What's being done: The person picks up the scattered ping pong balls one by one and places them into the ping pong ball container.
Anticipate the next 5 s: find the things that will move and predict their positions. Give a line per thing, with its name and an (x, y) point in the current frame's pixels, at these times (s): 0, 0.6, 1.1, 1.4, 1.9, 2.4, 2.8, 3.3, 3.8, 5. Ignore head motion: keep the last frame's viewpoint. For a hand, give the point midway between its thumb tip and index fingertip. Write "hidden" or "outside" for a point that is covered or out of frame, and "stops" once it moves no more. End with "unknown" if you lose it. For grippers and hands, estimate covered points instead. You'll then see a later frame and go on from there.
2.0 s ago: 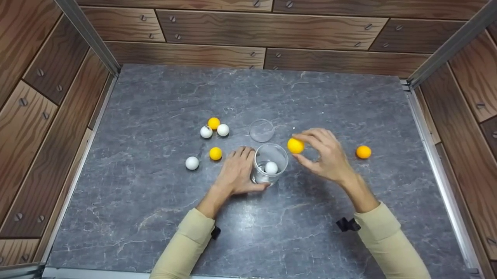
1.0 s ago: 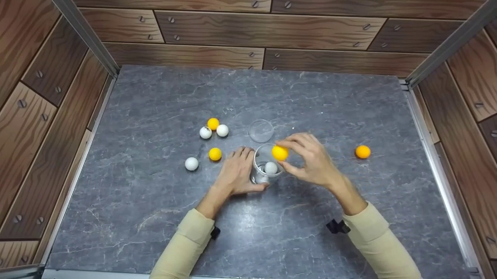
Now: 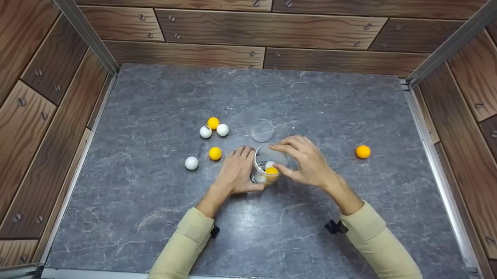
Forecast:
right hand: (279, 160) (291, 158) (306, 156) (317, 151) (337, 146) (349, 147) (354, 149) (360, 152) (363, 151) (367, 154)

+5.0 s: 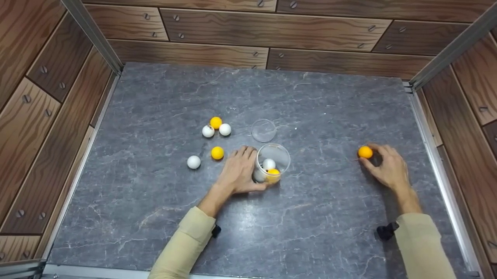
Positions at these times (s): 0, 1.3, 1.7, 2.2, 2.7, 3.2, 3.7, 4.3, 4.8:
orange ping pong ball: (365, 153) (349, 148) (340, 148) (327, 145) (315, 144) (307, 143) (299, 145) (284, 150) (275, 152)
right hand: (369, 156) (353, 152) (345, 152) (333, 150) (321, 149) (314, 149) (305, 150) (290, 155) (283, 158)

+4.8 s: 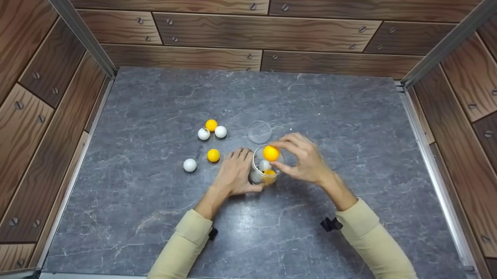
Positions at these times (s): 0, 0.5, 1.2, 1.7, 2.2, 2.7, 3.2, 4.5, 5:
orange ping pong ball: (271, 153) (259, 165) stops
left hand: (266, 172) (266, 172) (266, 172) (267, 172) (267, 172) (267, 172) (266, 172) (217, 165) (205, 165)
right hand: (278, 158) (275, 159) (278, 160) (276, 164) stops

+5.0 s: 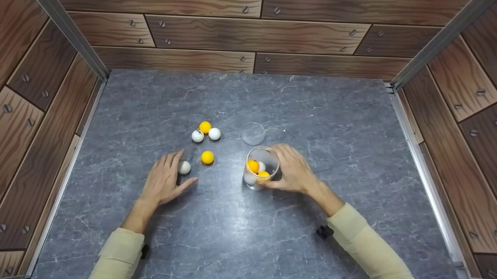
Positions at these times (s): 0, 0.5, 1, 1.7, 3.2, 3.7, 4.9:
white ping pong ball: (184, 167) (184, 167) (184, 167) (183, 165) (204, 150) (222, 153) (256, 153)
left hand: (200, 167) (200, 169) (200, 169) (196, 168) (217, 153) (235, 155) (267, 156)

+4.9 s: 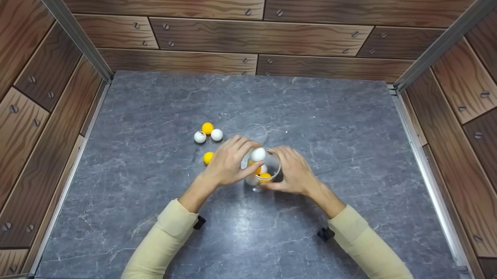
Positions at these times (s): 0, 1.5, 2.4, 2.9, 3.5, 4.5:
white ping pong ball: (258, 154) (260, 178) stops
left hand: (269, 157) (277, 162) (268, 160) (251, 157) (232, 158) (219, 160)

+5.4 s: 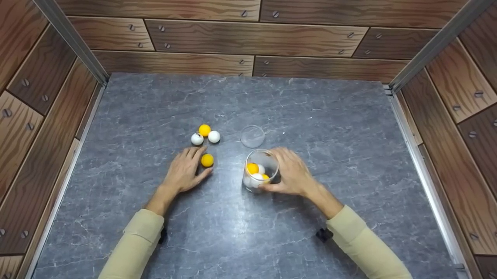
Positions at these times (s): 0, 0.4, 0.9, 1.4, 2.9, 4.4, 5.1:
orange ping pong ball: (207, 160) (207, 160) (208, 161) (209, 160) (230, 154) (256, 157) (262, 159)
left hand: (218, 161) (219, 161) (219, 163) (220, 162) (240, 157) (265, 159) (272, 162)

